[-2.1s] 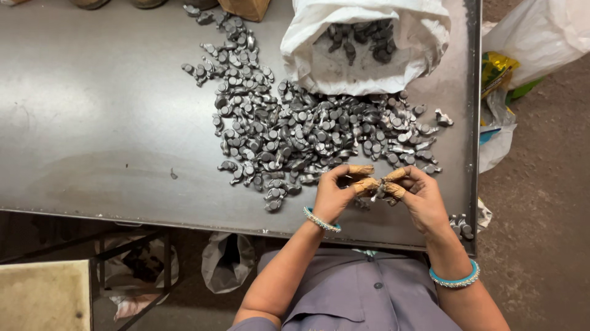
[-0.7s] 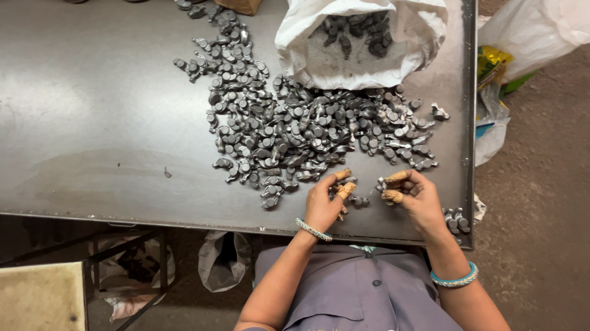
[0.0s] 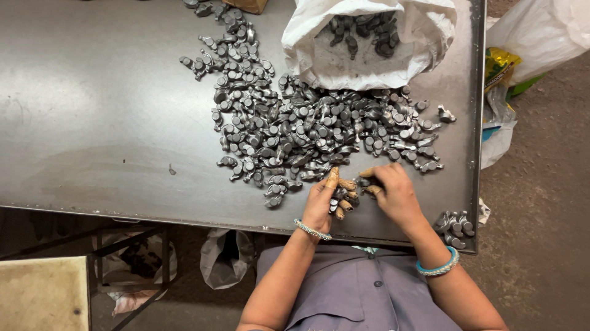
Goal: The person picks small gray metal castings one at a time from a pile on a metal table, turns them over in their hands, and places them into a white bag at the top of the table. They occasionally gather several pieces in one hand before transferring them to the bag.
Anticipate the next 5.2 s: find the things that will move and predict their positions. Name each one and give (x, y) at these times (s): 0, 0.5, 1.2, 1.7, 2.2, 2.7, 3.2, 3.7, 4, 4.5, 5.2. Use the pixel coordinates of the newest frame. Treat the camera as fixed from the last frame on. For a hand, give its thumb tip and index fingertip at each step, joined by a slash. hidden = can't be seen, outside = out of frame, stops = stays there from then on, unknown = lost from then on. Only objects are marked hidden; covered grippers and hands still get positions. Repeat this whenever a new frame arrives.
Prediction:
gray metal casting: (363, 182) (402, 182) hidden hidden hidden hidden hidden hidden hidden hidden hidden
gray metal casting: hidden hidden (374, 196) (388, 194) hidden hidden hidden hidden hidden hidden hidden
handful of gray metal castings: (337, 199) (363, 195) (326, 194) (346, 204) (361, 143) hidden hidden hidden hidden hidden hidden
gray metal casting: hidden hidden hidden hidden (390, 155) (383, 184) (384, 186) (357, 194) (354, 201) hidden hidden
gray metal casting: hidden hidden hidden hidden hidden hidden (388, 159) (388, 159) (389, 159) (382, 182) hidden
left hand: (333, 174)/(349, 185) (363, 174)/(377, 181) (314, 166)/(338, 178) (344, 177)/(365, 187) (354, 101)/(372, 113) (380, 147)/(374, 133) (375, 187)/(376, 177) (357, 181)/(360, 174) (351, 172)/(365, 181) (350, 172)/(365, 179) (324, 191)/(313, 167)
right hand: (372, 188)/(368, 174) (413, 184)/(401, 174) (363, 204)/(377, 183) (401, 195)/(387, 184) (388, 164)/(390, 142) (386, 198)/(388, 175) (398, 190)/(393, 176) (381, 202)/(383, 188) (386, 170)/(392, 150) (392, 187)/(386, 179) (341, 175)/(333, 159)

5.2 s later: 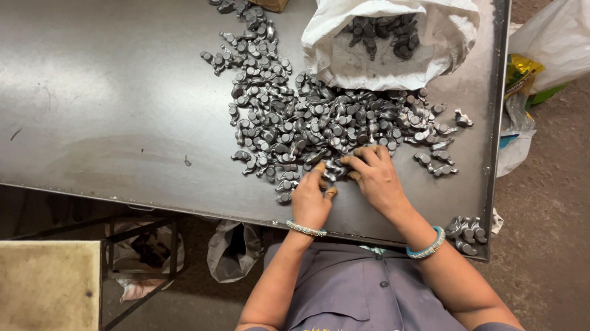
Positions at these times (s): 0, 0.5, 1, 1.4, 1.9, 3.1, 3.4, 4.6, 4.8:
gray metal casting: (339, 169) (407, 191) (400, 200) hidden hidden hidden hidden hidden hidden
handful of gray metal castings: hidden (358, 196) (366, 212) (361, 213) (359, 203) (348, 200) (355, 205) (365, 212) (369, 190)
gray metal casting: hidden (392, 177) (392, 177) (392, 177) (408, 186) hidden hidden hidden hidden
gray metal casting: hidden hidden hidden hidden hidden (405, 185) (390, 194) hidden hidden
left hand: (334, 191)/(325, 166) (380, 200)/(373, 178) (382, 201)/(383, 205) (366, 186)/(378, 197) (372, 196)/(366, 164) (345, 171)/(361, 186) (354, 175)/(372, 185) (362, 183)/(379, 191) (361, 153)/(384, 167)
right hand: (352, 175)/(345, 159) (417, 195)/(418, 179) (413, 201)/(403, 189) (393, 203)/(396, 190) (408, 193)/(414, 176) (407, 193)/(408, 180) (397, 199)/(387, 189) (384, 202)/(382, 193) (399, 188)/(403, 177)

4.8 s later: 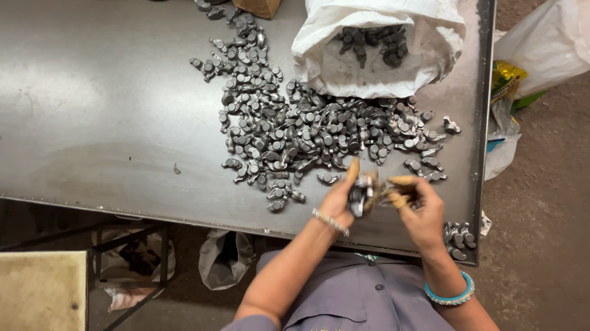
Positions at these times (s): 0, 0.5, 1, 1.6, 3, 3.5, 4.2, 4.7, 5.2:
gray metal casting: hidden (366, 170) (373, 185) hidden hidden hidden hidden hidden hidden
gray metal casting: hidden hidden hidden hidden (382, 202) (405, 201) (352, 218) hidden hidden
gray metal casting: hidden hidden hidden hidden hidden hidden hidden (393, 181) (386, 190)
left hand: (353, 159)/(375, 173) (380, 102)/(376, 78) (335, 190)/(327, 166) (275, 209)/(246, 159) (350, 204)/(337, 168) (357, 211)/(351, 189) (361, 199)/(372, 207) (370, 213)/(376, 202) (376, 211)/(369, 184)
right hand: (391, 193)/(394, 182) (364, 184)/(371, 160) (380, 190)/(380, 177) (366, 134)/(369, 113) (370, 211)/(391, 192) (412, 203)/(404, 196) (394, 176)/(401, 165) (389, 188)/(393, 174) (404, 197)/(411, 189)

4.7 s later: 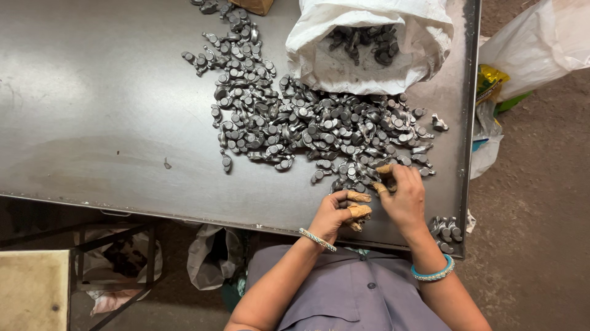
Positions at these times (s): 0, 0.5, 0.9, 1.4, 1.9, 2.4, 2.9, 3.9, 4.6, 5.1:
gray metal casting: (383, 178) (376, 188) (365, 198) (235, 236) (196, 269) hidden hidden hidden hidden hidden
gray metal casting: hidden hidden hidden hidden (386, 152) (377, 176) (371, 203) hidden hidden hidden
gray metal casting: hidden hidden hidden hidden hidden hidden hidden hidden (356, 202) (379, 198)
left hand: (361, 210)/(366, 199) (367, 208)/(360, 181) (363, 207)/(362, 191) (240, 240)/(228, 232) (202, 264)/(183, 265) (258, 211)/(253, 201) (360, 209)/(358, 200) (333, 193)/(343, 201) (330, 202)/(340, 197) (348, 203)/(356, 197)
right hand: (379, 185)/(383, 172) (393, 194)/(400, 186) (382, 205)/(388, 194) (374, 176)/(377, 153) (390, 158)/(391, 154) (382, 181)/(381, 172) (380, 205)/(376, 193) (384, 194)/(377, 177) (365, 212)/(362, 193) (390, 205)/(385, 192)

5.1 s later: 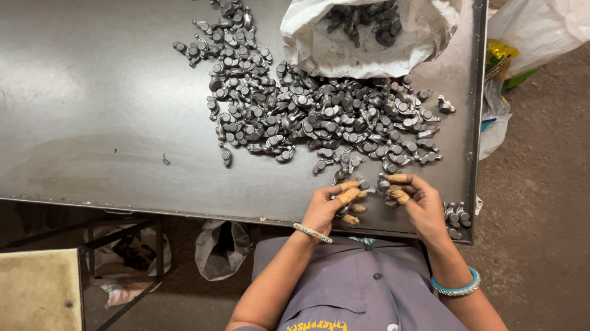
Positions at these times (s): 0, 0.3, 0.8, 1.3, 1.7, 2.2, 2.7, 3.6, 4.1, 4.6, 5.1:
handful of gray metal castings: (343, 208) (340, 204) (332, 205) (352, 210) (320, 197) (354, 208) hidden hidden hidden hidden hidden
gray metal casting: (383, 185) (367, 182) hidden hidden hidden hidden hidden hidden hidden hidden hidden
gray metal casting: hidden hidden (382, 182) (367, 182) hidden hidden hidden hidden hidden hidden hidden
gray metal casting: hidden hidden hidden hidden hidden hidden (349, 166) (356, 189) hidden hidden hidden
gray metal casting: hidden hidden hidden hidden hidden hidden hidden hidden (348, 174) (387, 189) (374, 195)
left hand: (352, 191)/(360, 185) (337, 177)/(357, 184) (341, 198)/(343, 178) (345, 184)/(362, 192) (318, 183)/(330, 177) (349, 182)/(363, 187) (348, 17)/(357, 11) (334, 178)/(348, 183) (325, 171)/(303, 142) (347, 190)/(334, 156) (350, 186)/(361, 194)
right hand: (395, 191)/(389, 179) (372, 193)/(375, 175) (396, 180)/(385, 175) (380, 191)/(374, 180) (363, 185)/(376, 167) (367, 199)/(368, 184) (347, 176)/(351, 156) (365, 182)/(360, 176) (343, 181)/(348, 168) (396, 192)/(379, 182) (386, 200)/(375, 188)

